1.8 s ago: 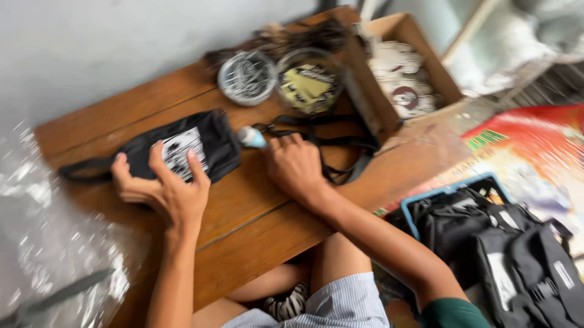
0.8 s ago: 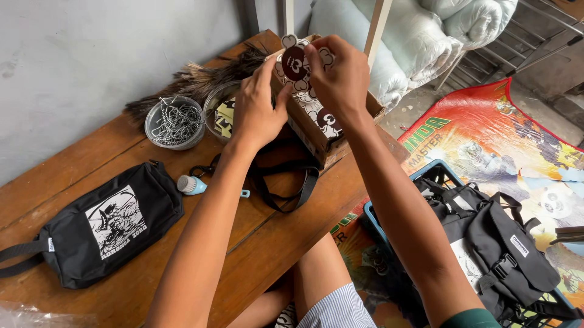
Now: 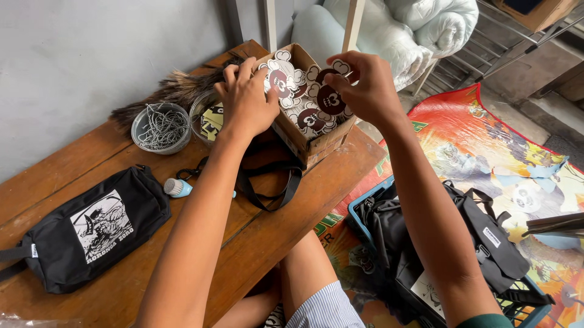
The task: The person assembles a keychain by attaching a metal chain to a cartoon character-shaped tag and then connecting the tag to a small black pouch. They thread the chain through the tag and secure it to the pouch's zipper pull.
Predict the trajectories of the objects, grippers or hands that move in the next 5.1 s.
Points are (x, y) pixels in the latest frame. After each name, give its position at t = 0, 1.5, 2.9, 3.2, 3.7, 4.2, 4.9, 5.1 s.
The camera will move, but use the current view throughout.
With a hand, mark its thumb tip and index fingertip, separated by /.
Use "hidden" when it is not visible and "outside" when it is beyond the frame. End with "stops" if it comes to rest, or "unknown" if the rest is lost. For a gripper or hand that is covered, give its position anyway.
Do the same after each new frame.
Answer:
cartoon character tag: (279, 82) (127, 190) (118, 195) stops
metal ball chain: hidden hidden (109, 95) (111, 104) (126, 112) (140, 112) (158, 112) (145, 95)
left hand: (273, 90)/(267, 73) (121, 194)/(127, 191) (116, 196)/(122, 203) (117, 197)/(122, 204) (118, 196)/(122, 203) (114, 198)/(122, 200) (118, 195)/(123, 202) (120, 195)/(123, 201)
right hand: (327, 77)/(328, 64) (168, 137)/(160, 134) (118, 92)/(123, 97) (118, 101)/(124, 104) (131, 109)/(132, 110) (155, 132)/(155, 122) (162, 109)/(160, 109) (151, 94)/(145, 92)

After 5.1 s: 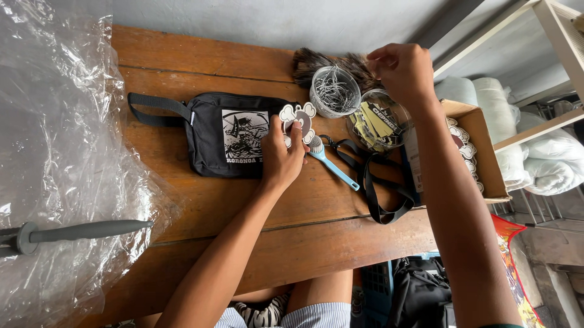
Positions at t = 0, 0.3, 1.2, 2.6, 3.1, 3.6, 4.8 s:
metal ball chain: (367, 62) (381, 50) (557, 90) (313, 124) (317, 126) stops
left hand: (298, 124)/(294, 131) (299, 124)/(293, 132) (300, 125)/(294, 120) (289, 124)/(290, 111) (293, 126)/(294, 111) (295, 128)/(297, 114) (296, 129)/(301, 118)
right hand: (373, 65)/(370, 60) (399, 51)/(388, 37) (565, 85)/(576, 44) (305, 121)/(308, 117) (309, 120)/(310, 119) (308, 121)/(309, 120) (311, 125)/(308, 126)

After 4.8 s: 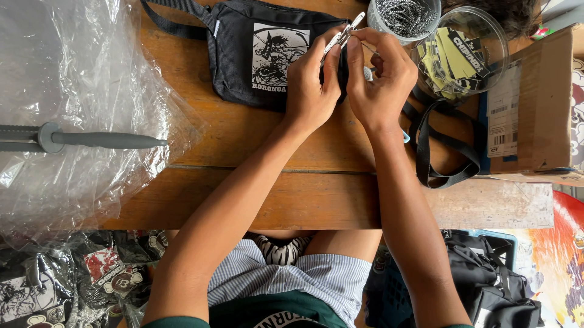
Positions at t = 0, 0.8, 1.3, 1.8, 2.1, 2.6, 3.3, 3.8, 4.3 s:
cartoon character tag: (342, 36) (345, 37) (345, 45) (320, 20) (310, 26) (311, 29) (330, 31) (326, 25) (324, 20)
metal ball chain: (363, 45) (363, 43) (363, 38) (344, 22) (327, 26) (326, 44) (355, 39) (342, 43) (339, 41)
left hand: (336, 47)/(345, 30) (338, 49)/(347, 32) (337, 52)/(355, 31) (303, 45)/(323, 11) (293, 47)/(315, 15) (296, 56)/(321, 21) (321, 40)/(345, 22) (311, 40)/(340, 17) (309, 30)/(330, 11)
right hand: (356, 40)/(352, 41) (355, 39)/(353, 34) (361, 37)/(356, 22) (381, 29)/(373, 26) (360, 43)/(353, 41) (328, 63)/(335, 43) (338, 49)/(353, 25) (329, 64)/(322, 76) (325, 66)/(326, 89)

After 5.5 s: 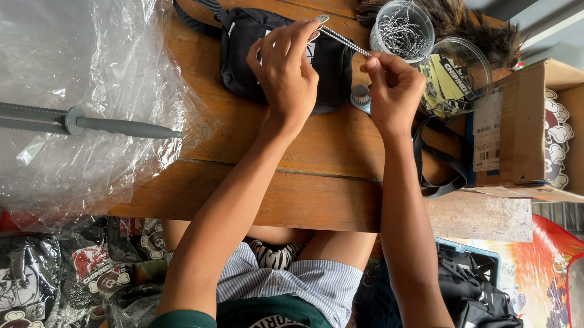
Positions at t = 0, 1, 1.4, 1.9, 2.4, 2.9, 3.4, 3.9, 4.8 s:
cartoon character tag: (313, 29) (322, 37) (329, 44) (331, 48) (338, 49) (340, 47) (347, 50) (326, 35) (311, 34)
metal ball chain: (346, 41) (355, 39) (361, 45) (366, 49) (354, 54) (349, 59) (347, 70) (342, 49) (335, 45)
left hand: (297, 56)/(317, 23) (303, 48)/(330, 29) (309, 59)/(338, 37) (308, 63)/(340, 41) (321, 58)/(348, 40) (326, 57)/(349, 40) (322, 65)/(356, 44) (305, 55)/(331, 29) (303, 45)/(318, 25)
right hand: (371, 58)/(366, 56) (409, 47)/(403, 51) (423, 47)/(411, 56) (423, 50)/(417, 61) (353, 71)/(355, 49) (335, 78)/(330, 71) (337, 80)/(336, 80) (341, 76)/(339, 73) (355, 70)/(351, 59)

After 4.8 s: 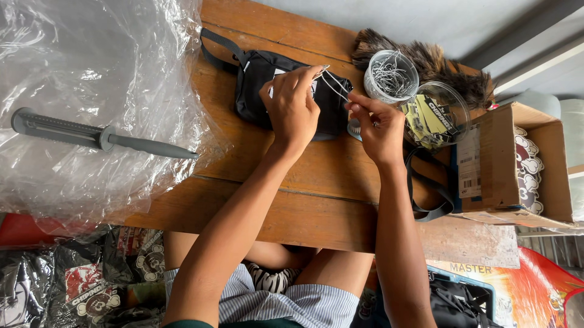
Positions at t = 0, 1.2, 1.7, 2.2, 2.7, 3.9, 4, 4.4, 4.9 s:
cartoon character tag: (316, 75) (318, 74) (314, 73) (347, 129) (350, 131) (348, 132) (348, 132) (352, 127) (367, 150)
metal ball chain: (336, 85) (338, 85) (356, 81) (367, 114) (368, 108) (375, 111) (373, 111) (375, 111) (412, 96)
left hand: (309, 83)/(322, 68) (305, 94)/(323, 68) (315, 70)/(290, 47) (335, 82)/(342, 75) (361, 108)/(368, 97) (367, 117)/(373, 117) (367, 117)/(373, 115) (364, 111)/(374, 105) (317, 98)/(296, 72)
right hand: (352, 106)/(349, 96) (355, 105)/(351, 103) (379, 94)/(371, 104) (377, 99)/(372, 112) (374, 98)/(368, 109) (378, 116)/(368, 98) (377, 114)/(367, 102) (385, 109)/(378, 112) (428, 99)/(417, 102)

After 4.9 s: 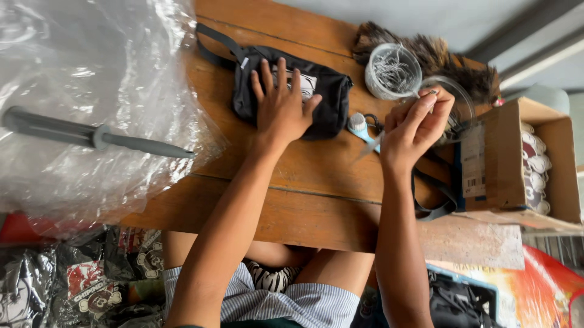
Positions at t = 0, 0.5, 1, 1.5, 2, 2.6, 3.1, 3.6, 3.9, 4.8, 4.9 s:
cartoon character tag: (369, 149) (345, 154) (345, 161) (346, 169) (350, 159) (351, 157) (349, 158) (352, 157) (345, 161) stops
metal ball chain: (415, 94) (348, 100) (351, 106) (354, 112) (357, 117) (358, 121) (349, 102) (340, 103) hidden hidden hidden
small light blue brush: (372, 142) (372, 142) (372, 142) (372, 142) (372, 142) (372, 142) (372, 142) (372, 142) (372, 142) (398, 154) (395, 154)
left hand: (318, 96)/(297, 69) (249, 62)/(196, 33) (250, 73)/(214, 10) (334, 86)/(325, 60) (327, 77)/(319, 80) (316, 79)/(323, 79) (326, 83)/(322, 78) (322, 91)/(333, 90) (327, 95)/(333, 96) (326, 100)/(327, 100) (326, 100)/(327, 99)
right hand: (432, 98)/(421, 100) (356, 97)/(347, 100) (332, 111)/(335, 114) (330, 119)/(332, 118) (351, 100)/(348, 102) (348, 101)/(347, 103) (354, 103)/(346, 106) (346, 102)/(344, 100) (330, 110)/(328, 115) (334, 105)/(336, 108) (334, 105)/(335, 110)

